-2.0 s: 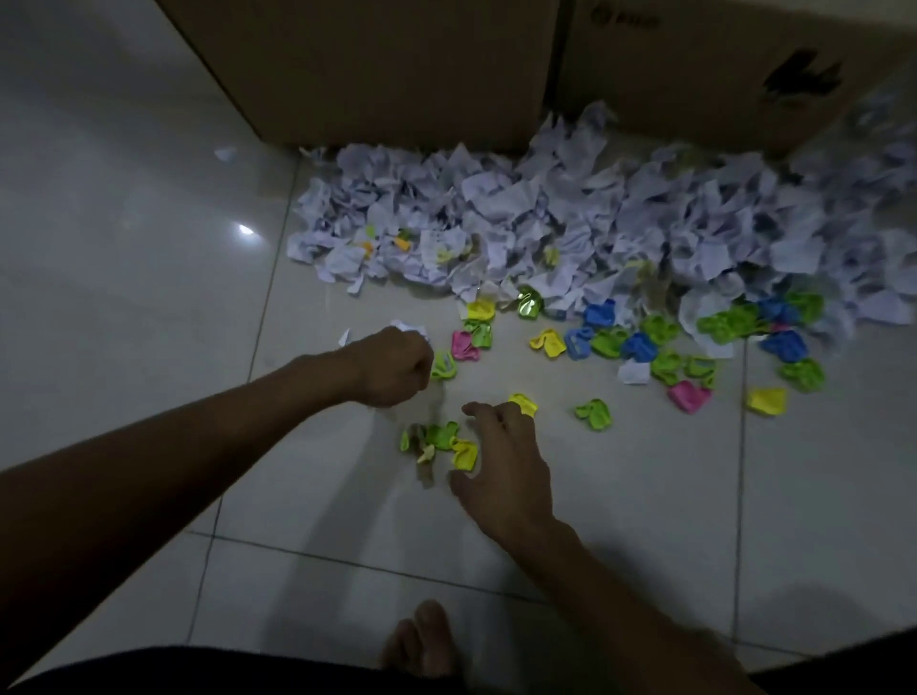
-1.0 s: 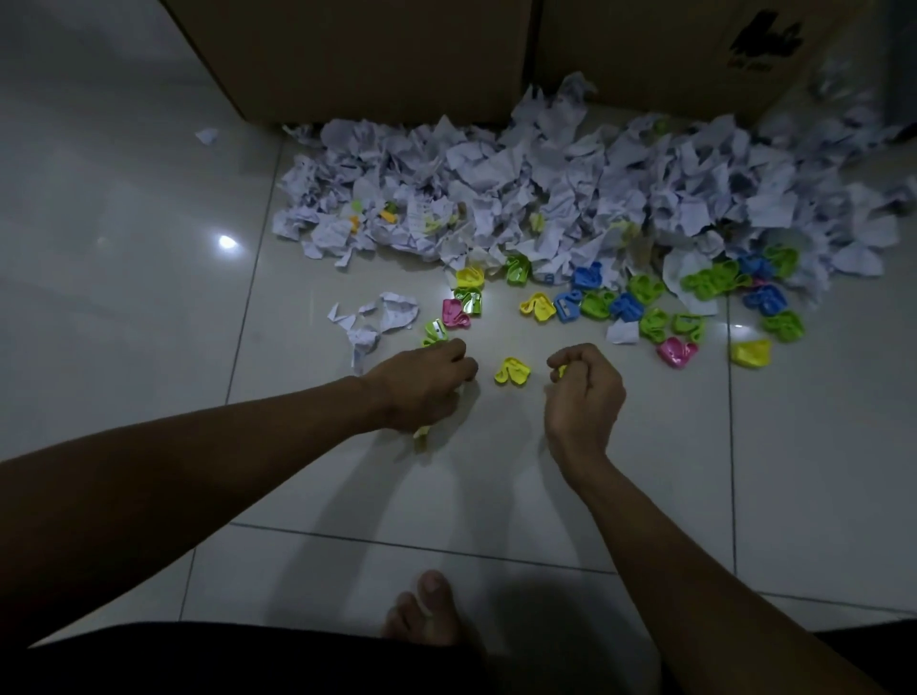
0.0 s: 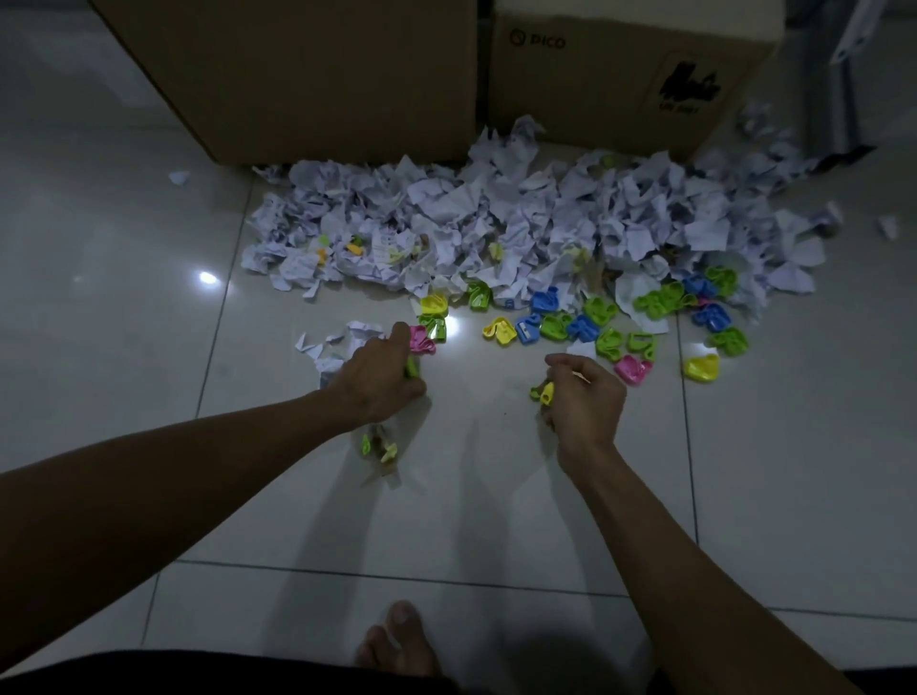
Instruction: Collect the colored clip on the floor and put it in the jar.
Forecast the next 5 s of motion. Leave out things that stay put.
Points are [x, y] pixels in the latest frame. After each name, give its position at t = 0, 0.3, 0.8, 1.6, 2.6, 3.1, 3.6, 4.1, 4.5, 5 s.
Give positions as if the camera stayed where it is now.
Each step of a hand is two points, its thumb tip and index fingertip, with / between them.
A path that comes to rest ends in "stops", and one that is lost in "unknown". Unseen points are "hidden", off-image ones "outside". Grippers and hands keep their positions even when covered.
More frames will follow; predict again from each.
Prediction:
yellow clip: [546, 393] [571, 401] [563, 390] [549, 371] [474, 360] hidden hidden hidden hidden hidden
bunch of green and yellow clips: [411, 368] [406, 373] [407, 357] [409, 329] [366, 377] [379, 359] [390, 343] [388, 356] [340, 361] [343, 357]
green clip: [411, 368] [406, 372] [408, 356] [411, 329] [375, 365] hidden hidden hidden hidden hidden
pink clip: [420, 340] [425, 342] [420, 336] [426, 281] [367, 346] [393, 330] [383, 329] [372, 327] [364, 326] [365, 324]
green clip: [537, 393] [537, 393] [547, 394] [557, 332] [478, 335] [407, 324] [396, 330] [400, 346] [355, 353] [356, 354]
bunch of yellow, green and blue clips: [434, 328] [434, 328] [434, 328] [434, 328] [434, 328] hidden hidden hidden [435, 327] [456, 303]
left hand: [422, 377]/[404, 347] [420, 348]/[416, 362] [438, 334]/[397, 324] [436, 279]/[429, 302] [369, 333]/[391, 344] [375, 314]/[405, 313] [384, 309]/[420, 297] [371, 315]/[408, 302] [312, 319]/[349, 306] [318, 317]/[354, 301]
right hand: [553, 372]/[543, 361] [558, 364]/[557, 370] [517, 396]/[559, 369] [568, 321]/[537, 340] [468, 310]/[442, 308] [384, 308]/[375, 302] [370, 341]/[365, 312] [448, 287]/[439, 278] [415, 332]/[440, 310] [454, 293]/[443, 284]

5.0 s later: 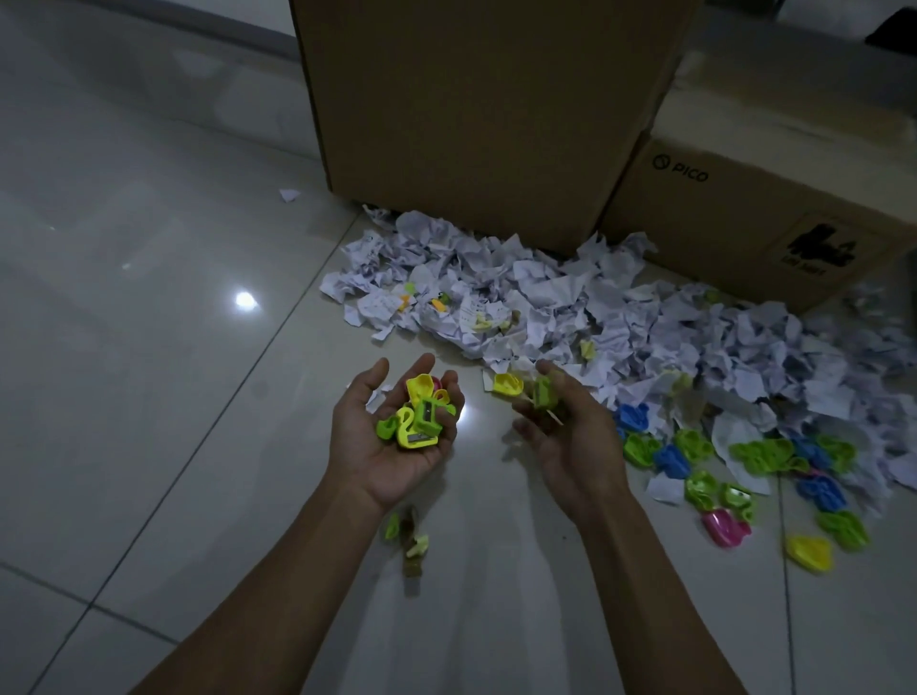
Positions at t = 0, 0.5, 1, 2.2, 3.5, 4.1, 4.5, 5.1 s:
bunch of green and yellow clips: [417, 414] [417, 423] [421, 419] [466, 437] [503, 444] [504, 449] [508, 455] [511, 459]
bunch of yellow, green and blue clips: [542, 393] [516, 395] [509, 383] hidden [719, 470] [616, 444] [635, 445] [607, 464]
left hand: [399, 362]/[441, 357] [409, 374]/[442, 367] [414, 370]/[447, 363] [470, 387]/[503, 385] [516, 401]/[542, 400] [515, 403]/[546, 408] [535, 414]/[545, 419] [552, 421]/[543, 429]
right hand: [547, 380]/[536, 368] [502, 393]/[512, 364] [491, 387]/[503, 364] [638, 379]/[629, 424] [720, 450]/[699, 389] [599, 461]/[608, 411] [609, 420]/[613, 404] [585, 433]/[585, 428]

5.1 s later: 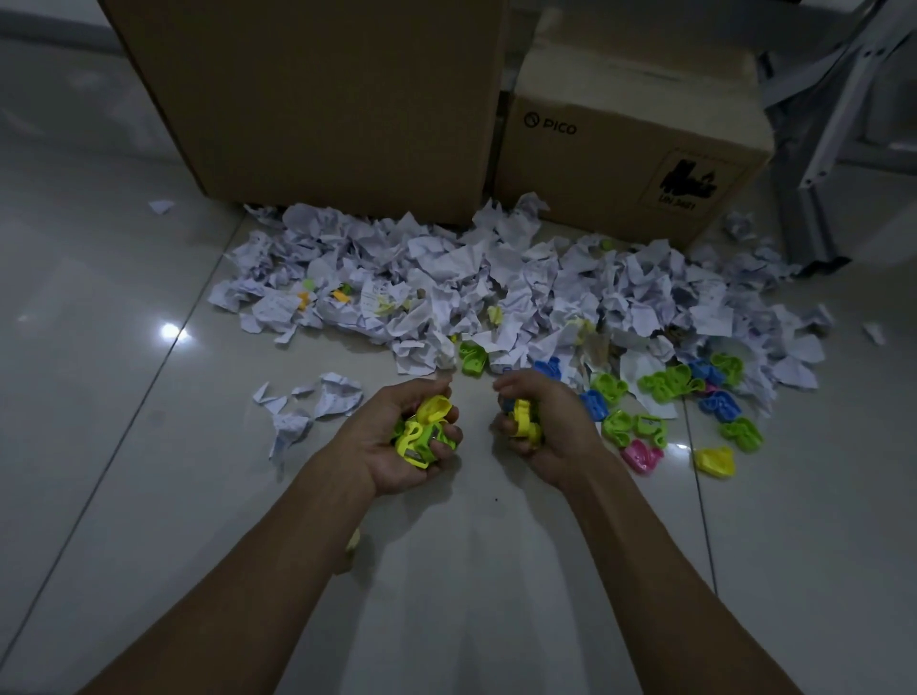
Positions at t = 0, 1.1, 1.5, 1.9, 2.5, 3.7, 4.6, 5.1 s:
bunch of green and yellow clips: [424, 434] [412, 381] [554, 166] hidden hidden hidden hidden hidden
bunch of yellow, green and blue clips: [523, 420] [568, 379] [742, 247] hidden hidden hidden hidden hidden
green clip: [473, 358] [566, 322] [776, 182] hidden hidden hidden hidden hidden
left hand: [458, 389]/[452, 399] [437, 325]/[439, 340] [616, 104]/[605, 129] unknown
right hand: [497, 394]/[495, 389] [583, 317]/[545, 333] [782, 192]/[730, 183] unknown

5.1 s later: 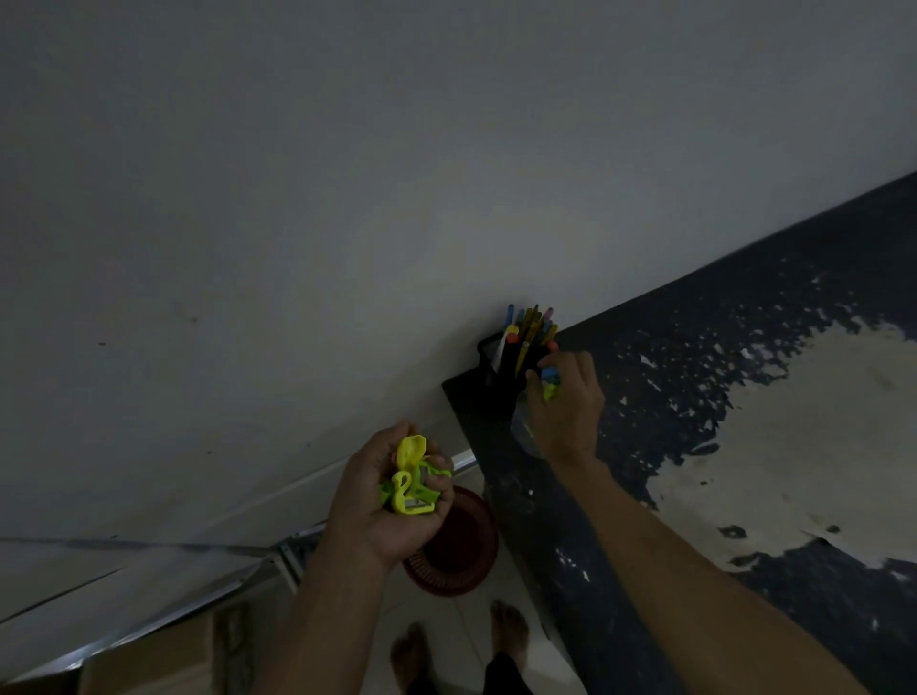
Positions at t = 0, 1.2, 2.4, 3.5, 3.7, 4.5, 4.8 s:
bunch of green and yellow clips: [413, 479] [477, 420] [564, 435] hidden hidden [558, 450] [558, 450]
pink clip: hidden hidden [569, 419] [557, 423] [554, 419] [558, 436] [558, 436]
bunch of yellow, green and blue clips: [549, 383] [552, 410] hidden hidden hidden hidden hidden
left hand: [423, 423]/[425, 437] [480, 375]/[486, 384] [595, 402]/[580, 394] [580, 391]/[560, 394] [568, 384]/[561, 392] [333, 550]/[341, 531] outside
right hand: [534, 377]/[543, 370] [511, 431]/[553, 381] [593, 400]/[565, 395] [586, 395]/[564, 389] [588, 394]/[563, 391] [452, 517]/[450, 491] outside

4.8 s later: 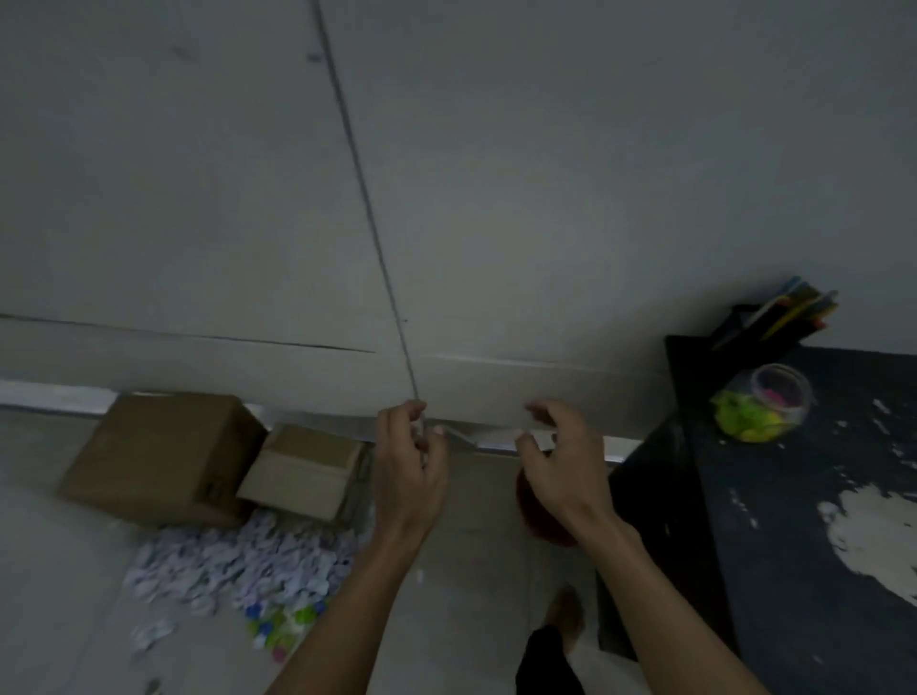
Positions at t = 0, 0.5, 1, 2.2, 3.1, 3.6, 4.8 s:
left hand: [435, 424]/[426, 404] [55, 660]/[53, 638] outside outside [226, 621]/[230, 616] [244, 620]/[245, 613] [221, 621]/[228, 634]
right hand: [518, 431]/[523, 404] [172, 613]/[181, 578] outside outside [269, 645]/[273, 638] [279, 647]/[279, 640] [245, 641]/[253, 621]

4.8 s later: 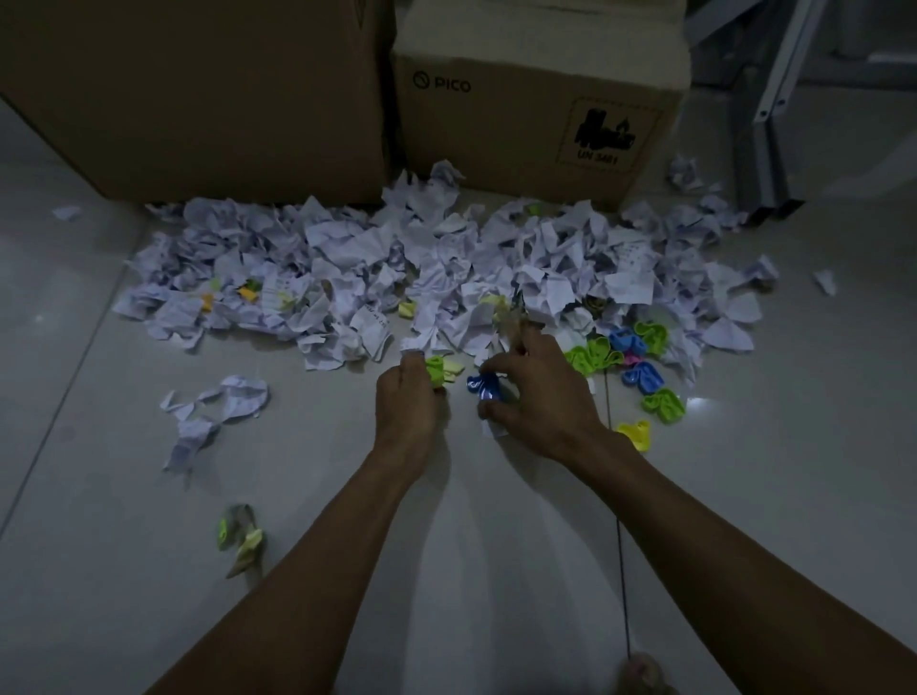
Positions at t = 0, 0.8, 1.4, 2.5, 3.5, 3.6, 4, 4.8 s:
bunch of blue and green clips: [434, 371] [448, 402] [433, 414] [454, 401] [501, 368] [501, 363] [504, 348] [512, 355]
blue clip: [486, 385] [461, 405] [451, 405] [451, 386] hidden hidden hidden hidden
green clip: hidden hidden [521, 369] [472, 391] [503, 348] [511, 354] [518, 342] [534, 342]
green clip: hidden hidden hidden [534, 406] [494, 356] [483, 356] [485, 345] [497, 357]
green clip: [565, 405] [565, 405] [565, 405] [565, 405] [565, 405] [565, 405] [565, 405] [573, 347]
left hand: [411, 353]/[436, 380] [432, 354]/[464, 363] [427, 369]/[447, 377] [439, 357]/[460, 362] [484, 326]/[526, 325] [485, 323]/[514, 323] [484, 314]/[517, 309] [493, 319]/[534, 312]
right hand: [476, 402]/[481, 361] [436, 438]/[445, 381] [505, 379]/[527, 349] [532, 407]/[555, 375] [504, 369]/[510, 353] [523, 362]/[528, 341] [542, 466]/[555, 404] [561, 358]/[577, 329]

